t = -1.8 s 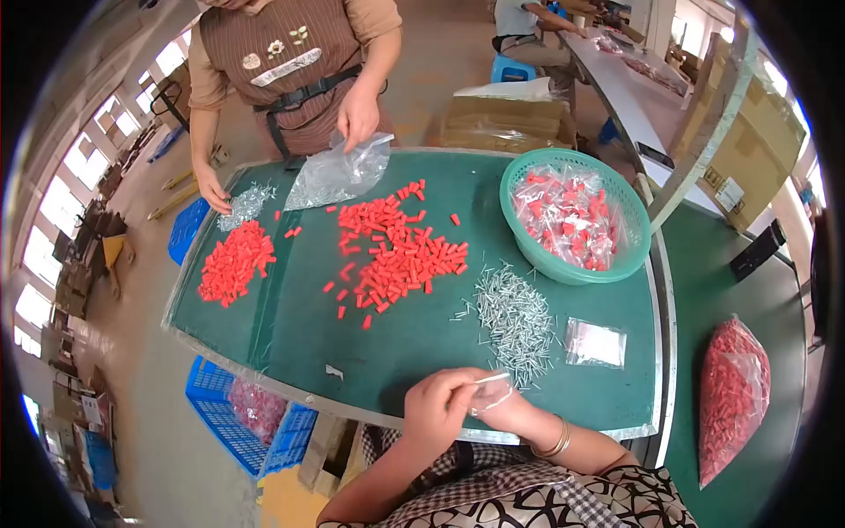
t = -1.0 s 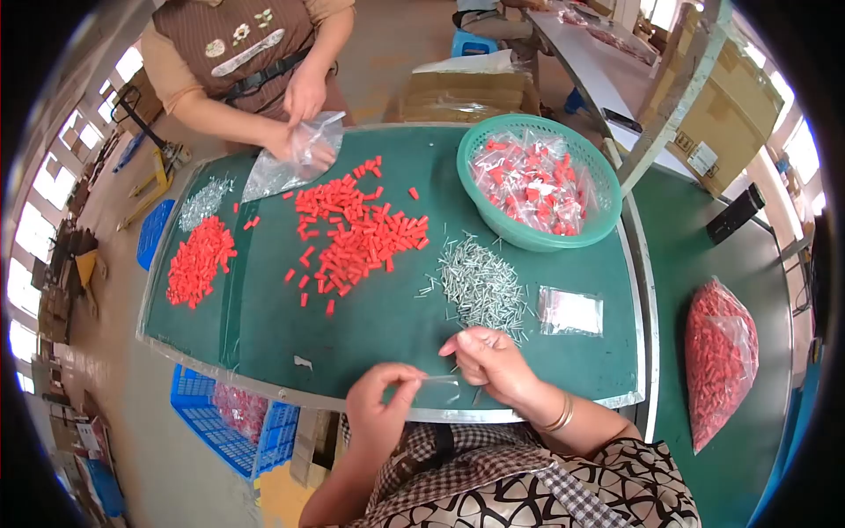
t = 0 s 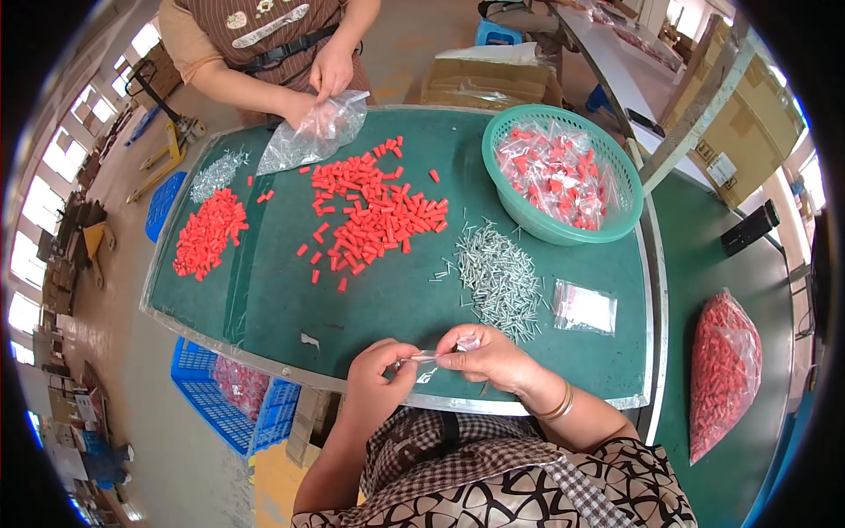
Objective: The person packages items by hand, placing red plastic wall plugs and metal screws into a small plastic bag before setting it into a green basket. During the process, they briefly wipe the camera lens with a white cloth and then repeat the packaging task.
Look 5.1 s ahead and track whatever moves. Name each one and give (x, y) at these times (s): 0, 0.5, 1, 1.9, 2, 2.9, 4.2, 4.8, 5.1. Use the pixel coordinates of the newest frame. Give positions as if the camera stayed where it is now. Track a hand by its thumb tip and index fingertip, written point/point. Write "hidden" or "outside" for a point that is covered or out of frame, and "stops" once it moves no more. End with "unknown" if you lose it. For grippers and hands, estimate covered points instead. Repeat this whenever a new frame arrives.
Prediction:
small clear plastic bag: (424, 366) (423, 360) (434, 366) (432, 363) (434, 362) (428, 368) (431, 329) (439, 334) (439, 339)
left hand: (412, 365)/(416, 358) (414, 358)/(415, 354) (425, 359)/(427, 357) (428, 358)/(430, 355) (424, 354)/(426, 352) (420, 350)/(424, 349) (432, 351)/(427, 346) stops
right hand: (443, 361)/(439, 357) (431, 359)/(430, 355) (431, 363)/(447, 366) (429, 359)/(445, 369) (429, 358)/(439, 367) (441, 349)/(434, 358) (442, 357)/(448, 353) (441, 353)/(454, 356) (445, 350)/(452, 344)

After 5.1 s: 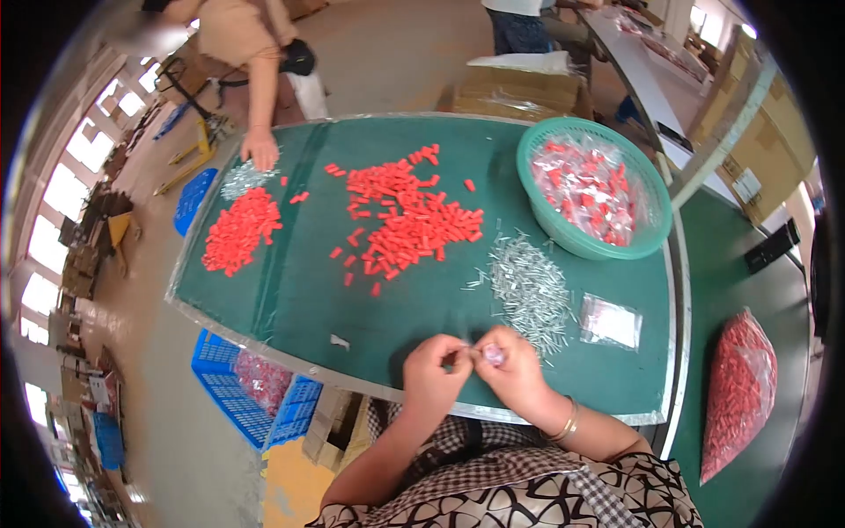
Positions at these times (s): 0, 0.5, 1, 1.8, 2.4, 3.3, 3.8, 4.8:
small clear plastic bag: (469, 346) (460, 343) (465, 338) (471, 343) (474, 343) (474, 369) (472, 362) (480, 357)
left hand: (464, 354)/(461, 350) (458, 362)/(456, 363) (458, 361)/(456, 356) (453, 356)/(452, 355) (465, 355)/(468, 335) (468, 367)/(458, 318) (385, 293)/(382, 276) (472, 355)/(481, 339)
right hand: (474, 356)/(481, 351) (474, 366)/(480, 363) (473, 362)/(479, 354) (475, 372)/(481, 366) (476, 370)/(487, 361) (467, 386)/(462, 348) (466, 386)/(465, 345) (468, 381)/(472, 340)

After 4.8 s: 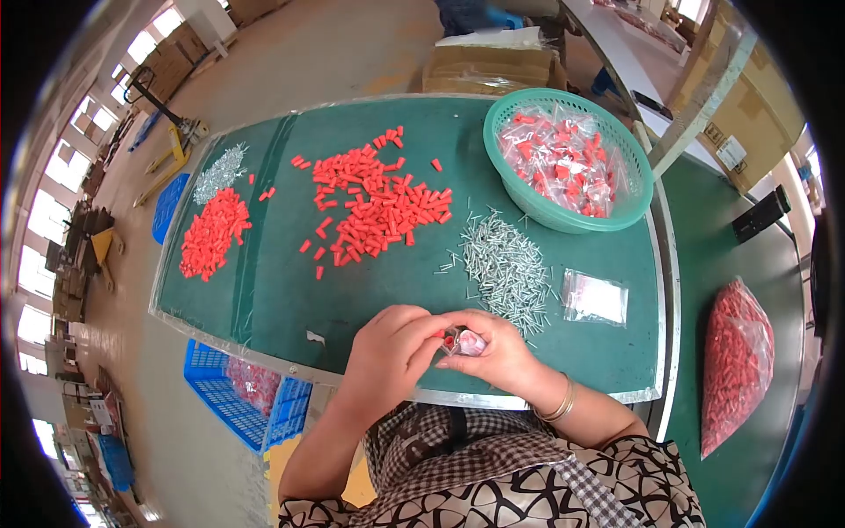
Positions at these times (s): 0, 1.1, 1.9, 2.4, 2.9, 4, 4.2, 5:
small clear plastic bag: (450, 342) (455, 340) (456, 333) (453, 341) (446, 339) (432, 353) (441, 351) (442, 350)
few red wall plugs: (445, 339) (455, 340) hidden hidden hidden hidden hidden (443, 357)
left hand: (439, 342)/(447, 324) (430, 259)/(432, 253) (451, 352)/(451, 341) (438, 353)/(440, 343) (434, 355)/(430, 342) (428, 359)/(423, 348) (426, 351)/(421, 346) (427, 346)/(423, 345)
right hand: (440, 368)/(441, 324) (447, 368)/(444, 322) (448, 356)/(449, 312) (460, 342)/(450, 323) (465, 337)/(450, 325) unknown

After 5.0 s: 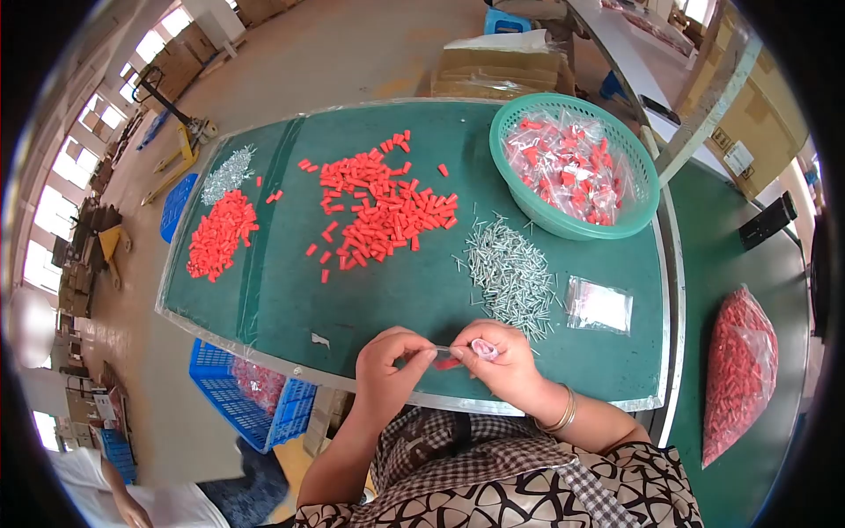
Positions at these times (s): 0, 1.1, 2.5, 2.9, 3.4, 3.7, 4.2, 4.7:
left hand: (431, 352)/(427, 351) (419, 344)/(421, 342) (468, 326)/(473, 329) (458, 332)/(463, 335) (449, 333)/(454, 336) (444, 334)/(448, 336) (400, 329)/(404, 331) (416, 333)/(416, 336)
right hand: (454, 352)/(455, 349) (496, 312)/(495, 314) (478, 318)/(461, 306) (478, 263)/(472, 253) (463, 260)/(459, 257) (451, 289)/(449, 289) (478, 287)/(471, 300) (479, 314)/(466, 309)

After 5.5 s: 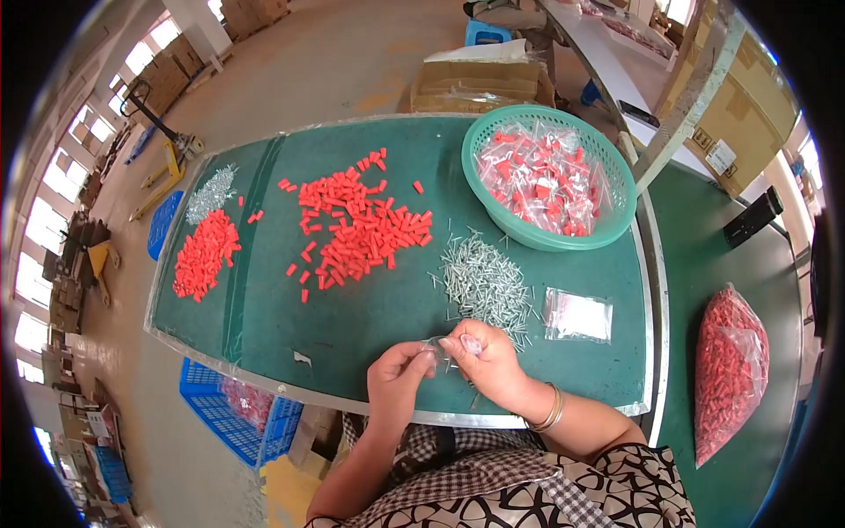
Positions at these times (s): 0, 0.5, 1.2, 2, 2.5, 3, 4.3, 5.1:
small clear plastic bag: (434, 352) (430, 346) (425, 349) (431, 354) (417, 363) (421, 341) (429, 352) (425, 359)
left hand: (426, 355)/(429, 350) (416, 349)/(419, 338) (425, 350)/(423, 331) (425, 356)/(426, 353) (414, 354)/(413, 351) (404, 349)/(396, 341) (419, 352)/(418, 338) (405, 356)/(393, 318)
right hand: (439, 341)/(453, 354) (435, 349)/(435, 351) (432, 349)/(440, 353) (432, 354)/(451, 358) (436, 349)/(433, 356) (433, 356)/(442, 353) (434, 372)/(446, 366) (426, 381)/(420, 344)

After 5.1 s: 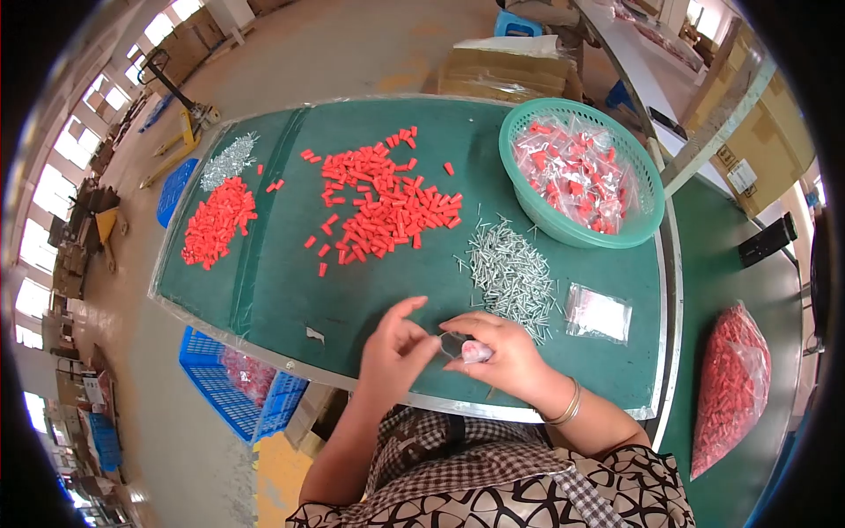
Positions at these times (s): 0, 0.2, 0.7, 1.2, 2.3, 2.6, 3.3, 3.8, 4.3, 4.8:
small clear plastic bag: (452, 346) (454, 341) (452, 341) (457, 338) (453, 343) (456, 338) (466, 327) (458, 336) stops
left hand: (430, 342)/(420, 301) (359, 279)/(355, 261) (350, 250)/(350, 244) (438, 340)/(447, 327) (454, 262)/(454, 260) (449, 257)/(450, 254) (463, 349)/(462, 330) (438, 334)/(437, 328) (446, 336)/(444, 329) (433, 339)/(431, 334)
right hand: (450, 368)/(449, 330) (451, 364)/(450, 325) (452, 363)/(450, 327) (451, 359)/(452, 322) (453, 366)/(450, 331) (454, 361)/(452, 328) (460, 347)/(465, 308) (468, 334)/(466, 324) (466, 338)/(469, 333) (469, 335)/(471, 330)

